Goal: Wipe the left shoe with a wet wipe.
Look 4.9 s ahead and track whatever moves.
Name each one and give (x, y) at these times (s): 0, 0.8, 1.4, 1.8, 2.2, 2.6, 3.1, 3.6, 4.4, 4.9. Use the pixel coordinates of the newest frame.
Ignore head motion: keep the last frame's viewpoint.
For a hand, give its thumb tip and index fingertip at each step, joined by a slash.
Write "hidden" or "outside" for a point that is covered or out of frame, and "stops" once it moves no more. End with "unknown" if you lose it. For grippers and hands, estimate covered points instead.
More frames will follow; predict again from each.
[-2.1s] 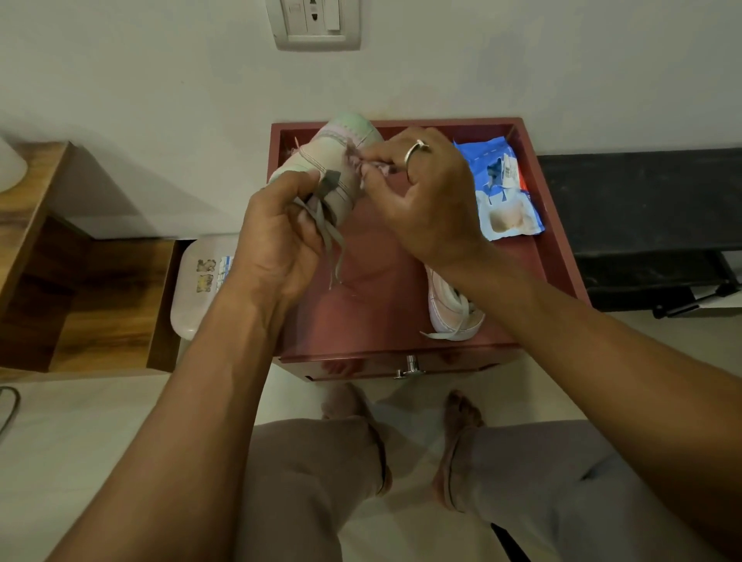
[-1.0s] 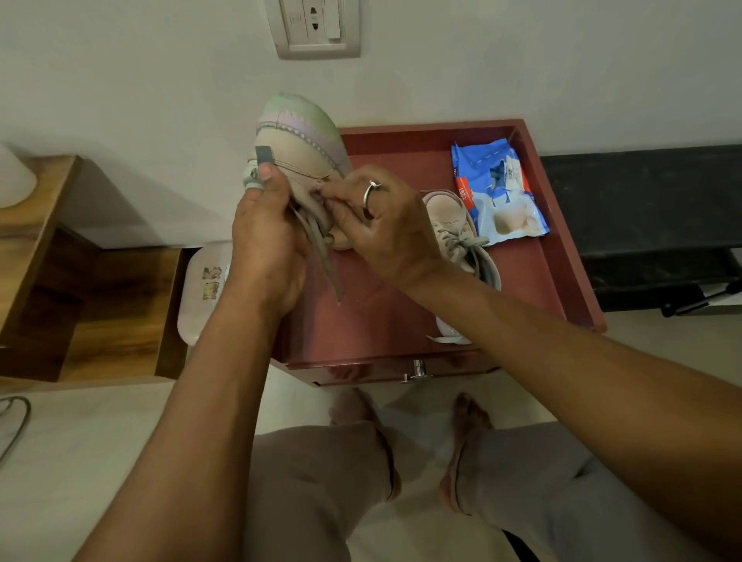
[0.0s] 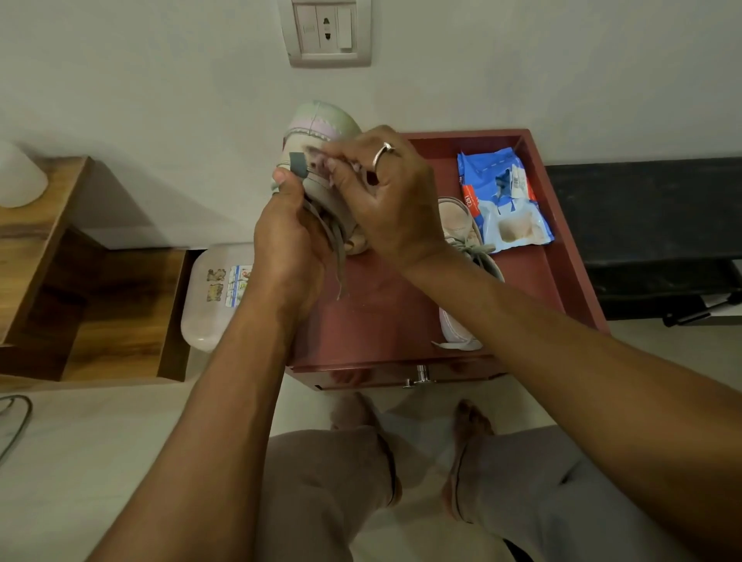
small pastel pink sneaker: (320, 174) (325, 174) (327, 174) (318, 174) (318, 172) (324, 173) (326, 169) (318, 174) (312, 193) (315, 200)
crumpled wet wipe: (321, 161) (336, 157) (346, 163) (328, 184) (335, 186) (358, 178) (318, 162) (349, 180) (346, 180) (313, 212)
left hand: (279, 174)/(339, 164) (290, 171)/(343, 163) (290, 172)/(339, 172) (278, 174)/(333, 172) (280, 173)/(335, 171) (285, 171)/(335, 173) (295, 174)/(350, 168) (281, 172)/(334, 170) (314, 205)/(339, 210) (309, 221)/(332, 206)
right hand: (337, 157)/(334, 148) (354, 153)/(353, 144) (360, 166)/(359, 160) (338, 189)/(339, 184) (343, 187)/(346, 185) (367, 178)/(365, 176) (337, 163)/(338, 159) (355, 187)/(353, 182) (359, 189)/(354, 172) (326, 215)/(316, 202)

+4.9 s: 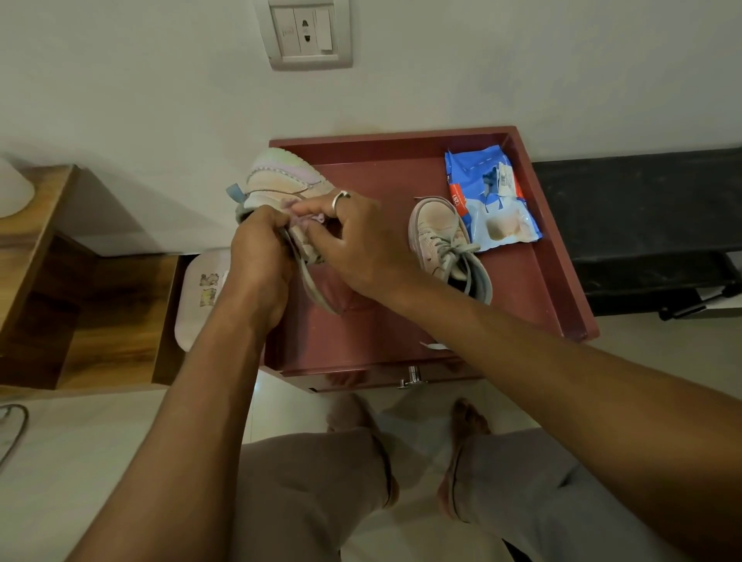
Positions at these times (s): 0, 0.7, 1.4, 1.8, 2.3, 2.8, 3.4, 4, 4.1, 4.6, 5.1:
small pastel pink sneaker: (296, 203) (291, 201) (296, 204) (295, 204) (296, 204) (299, 211) (308, 219) (309, 217) (308, 217) (309, 218) (310, 226)
crumpled wet wipe: (293, 216) (292, 219) (319, 209) (313, 212) (299, 221) (331, 220) (325, 206) (311, 199) (317, 199) (329, 202) (359, 225)
left hand: (289, 224)/(313, 208) (294, 225)/(316, 210) (295, 221)/(317, 213) (297, 223)/(319, 225) (297, 225)/(318, 222) (307, 237)/(309, 231) (309, 237)/(315, 224) (317, 241)/(328, 213) (312, 242)/(322, 216) (313, 247)/(319, 224) (321, 232)/(309, 226)
right hand: (306, 217)/(297, 205) (304, 218)/(300, 209) (324, 212)/(323, 215) (320, 217)/(318, 218) (310, 226)/(309, 222) (334, 219)/(334, 223) (333, 206)/(325, 202) (323, 205)/(313, 198) (327, 209)/(321, 204) (333, 211)/(329, 205) (360, 231)/(356, 229)

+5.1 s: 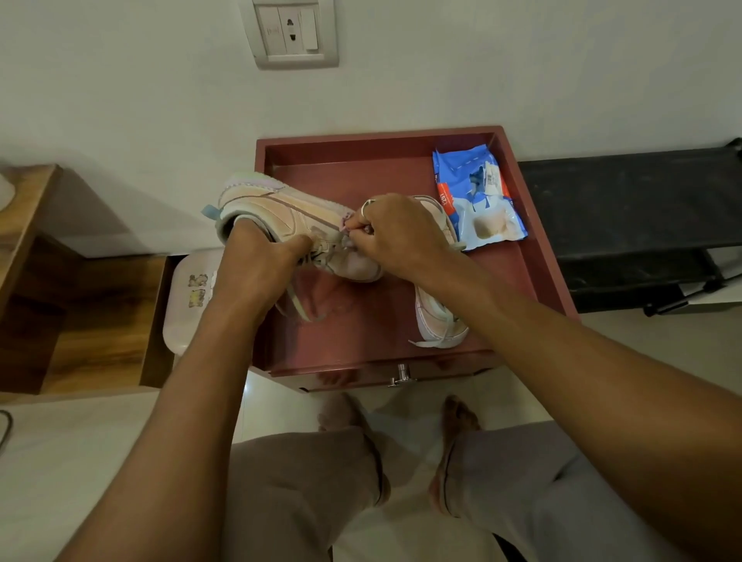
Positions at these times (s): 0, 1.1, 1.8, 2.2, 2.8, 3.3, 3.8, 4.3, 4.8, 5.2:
small pastel pink sneaker: (297, 226) (285, 235) (292, 238) (294, 239) (292, 240) (294, 240) (303, 244) (322, 264) stops
crumpled wet wipe: (347, 225) (285, 237) (315, 226) (322, 215) (331, 221) (334, 222) (351, 228) (352, 246) (358, 252) (369, 245)
left hand: (308, 232)/(296, 226) (300, 250)/(292, 240) (295, 256)/(287, 247) (294, 257)/(286, 248) (295, 257)/(292, 248) (294, 255)/(288, 245) (291, 251)/(284, 259) (308, 252)/(306, 256) (307, 265)/(308, 258) (309, 262)/(308, 254)
right hand: (347, 231)/(344, 228) (290, 239)/(274, 229) (331, 227)/(315, 222) (334, 225)/(322, 219) (340, 235)/(332, 225) (341, 232)/(344, 227) (360, 231)/(349, 227) (361, 248)/(353, 250) (364, 246)/(364, 243) (373, 238)/(369, 235)

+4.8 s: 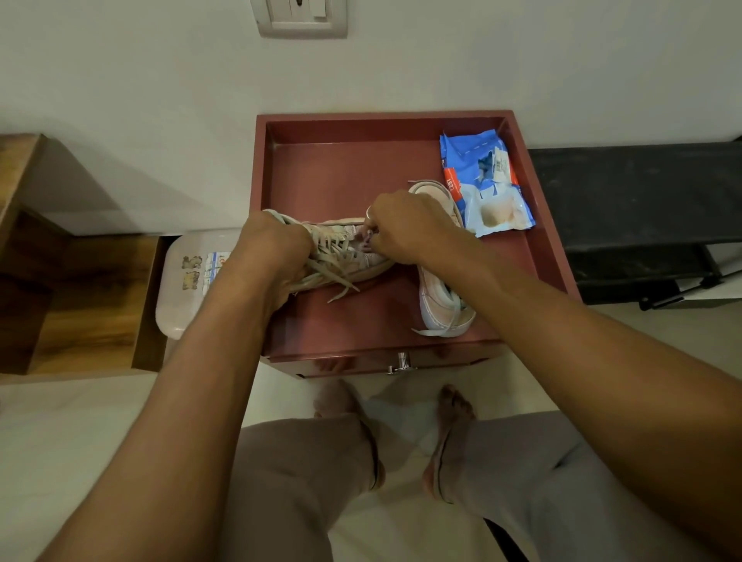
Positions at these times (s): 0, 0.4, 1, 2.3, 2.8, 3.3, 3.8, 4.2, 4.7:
crumpled wet wipe: (363, 236) (374, 229) (358, 230) (361, 239) (323, 209) (323, 226) (330, 226) (365, 216) (363, 236)
right hand: (369, 230)/(369, 227) (379, 222)/(374, 219) (363, 239)/(355, 221) (363, 234)/(363, 231) (324, 213)/(323, 216) (326, 227)/(318, 228) (336, 228)/(322, 230) (366, 215)/(360, 216) (370, 228)/(374, 222)

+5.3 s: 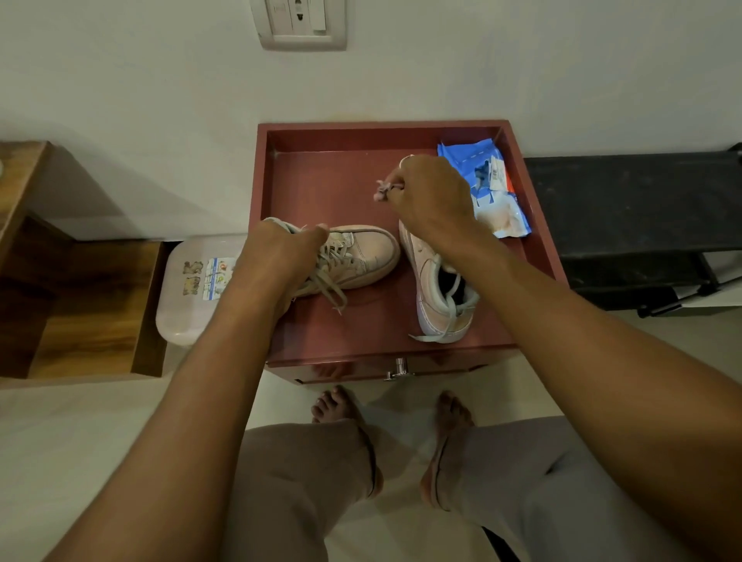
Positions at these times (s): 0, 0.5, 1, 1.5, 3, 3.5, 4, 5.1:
small pastel pink sneaker: (328, 258) (325, 259) (325, 260) (323, 247) (299, 208) (293, 207) (295, 210) (321, 229)
crumpled wet wipe: (384, 188) (364, 244) (356, 236) (363, 208) (332, 188) (304, 199) (325, 188) (360, 205)
left hand: (328, 223)/(318, 242) (310, 249)/(312, 252) (310, 251)/(312, 253) (331, 264)/(337, 248) (348, 273)/(335, 255) (351, 272)/(335, 266) (345, 271)/(339, 252) (321, 236)/(324, 226)
right hand: (390, 186)/(386, 190) (370, 238)/(362, 236) (366, 233)/(359, 235) (366, 206)/(357, 213) (340, 184)/(315, 182) (321, 191)/(293, 192) (338, 180)/(313, 176) (370, 204)/(348, 201)

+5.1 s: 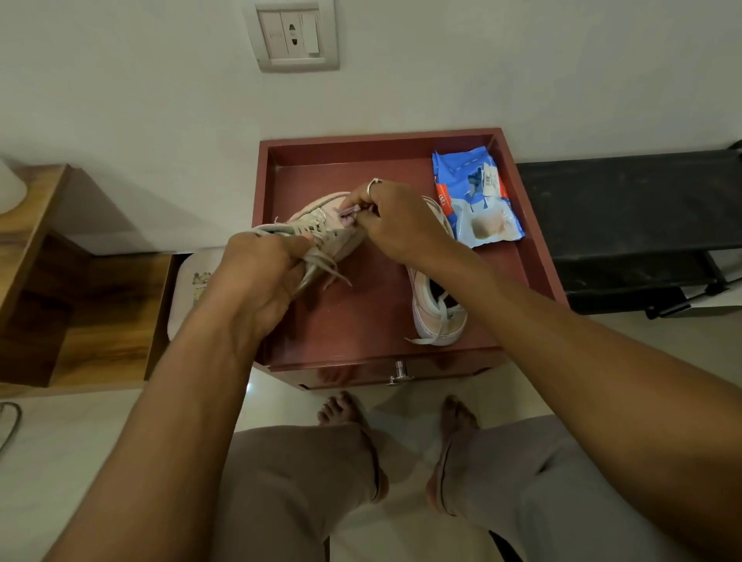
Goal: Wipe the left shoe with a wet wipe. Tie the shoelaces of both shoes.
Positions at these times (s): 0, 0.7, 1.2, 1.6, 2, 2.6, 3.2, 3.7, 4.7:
small pastel pink sneaker: (313, 238) (357, 279) (356, 279) (354, 263) stops
crumpled wet wipe: (349, 213) (367, 248) (372, 233) (467, 180) (468, 185) (474, 182) (480, 178) stops
left hand: (312, 244)/(316, 235) (361, 254)/(370, 255) (345, 260)/(342, 292) (349, 262)/(334, 277) (355, 263)/(329, 274) (356, 262)/(333, 274) (430, 244)/(431, 232) (427, 244)/(443, 234) (448, 240)/(437, 240)
right hand: (360, 213)/(340, 210) (370, 251)/(355, 250) (377, 234)/(364, 234) (474, 178)/(476, 178) (479, 177)/(478, 185) (484, 180)/(472, 178) (448, 233)/(430, 224) (437, 260)/(433, 249) (449, 236)/(440, 235)

